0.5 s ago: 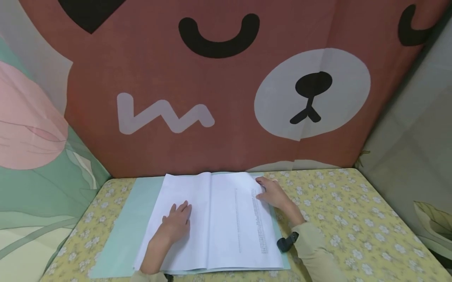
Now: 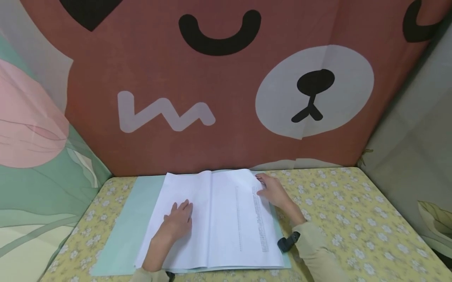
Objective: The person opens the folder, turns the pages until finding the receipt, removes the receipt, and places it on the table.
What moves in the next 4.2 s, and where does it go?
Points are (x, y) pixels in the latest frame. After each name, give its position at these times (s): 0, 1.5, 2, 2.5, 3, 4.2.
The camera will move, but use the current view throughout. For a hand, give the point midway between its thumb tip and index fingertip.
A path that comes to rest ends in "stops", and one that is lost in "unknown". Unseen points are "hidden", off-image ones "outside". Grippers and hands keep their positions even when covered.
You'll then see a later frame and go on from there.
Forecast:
white page with sideways print: (240, 218) (240, 218) (241, 217) (241, 217) (242, 216) (218, 209)
right hand: (259, 183) (269, 178) (266, 179) (266, 182) (262, 178) (224, 159)

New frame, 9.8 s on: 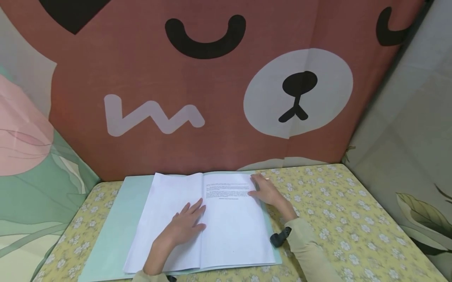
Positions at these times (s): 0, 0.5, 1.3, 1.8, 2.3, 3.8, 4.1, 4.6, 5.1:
white page with printed paragraph: (234, 218) (234, 218) (234, 217) (234, 218) (235, 218) (232, 213) (226, 212) (214, 210) (200, 212)
right hand: (252, 183) (251, 184) (249, 184) (257, 179) (256, 181) (244, 167) (238, 162) (219, 160) (197, 164)

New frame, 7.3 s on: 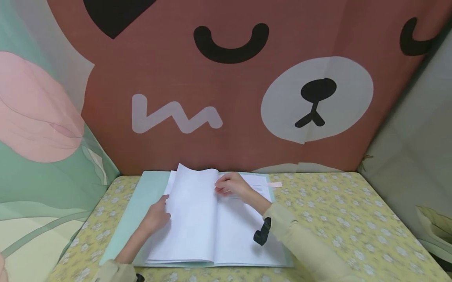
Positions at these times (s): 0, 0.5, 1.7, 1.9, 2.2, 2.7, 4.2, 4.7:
white page with printed paragraph: (246, 219) (246, 219) (246, 219) (246, 219) (256, 213) (255, 211) (248, 210) (239, 206)
left hand: (168, 205) (180, 207) (225, 212) (225, 212) (225, 212) (225, 211) (243, 193) (243, 187)
right hand: (217, 186) (248, 183) (264, 188) (265, 188) (265, 188) (266, 182) (258, 171) (245, 165)

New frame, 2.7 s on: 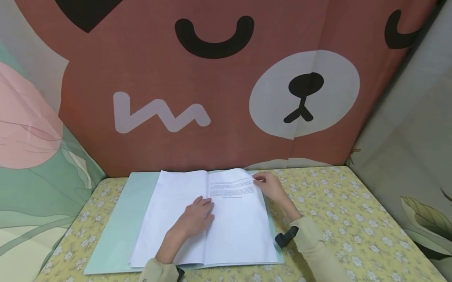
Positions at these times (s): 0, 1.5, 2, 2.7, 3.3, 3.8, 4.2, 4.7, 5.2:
white page with printed paragraph: (239, 215) (234, 211) (224, 209) (210, 205) (193, 209) (183, 212) (180, 214) (178, 216) (177, 218)
left hand: (215, 210) (233, 192) (232, 186) (215, 187) (192, 187) (172, 192) (160, 201) (156, 210) (156, 210)
right hand: (256, 180) (248, 169) (234, 164) (217, 161) (202, 161) (201, 165) (218, 174) (235, 185) (240, 190)

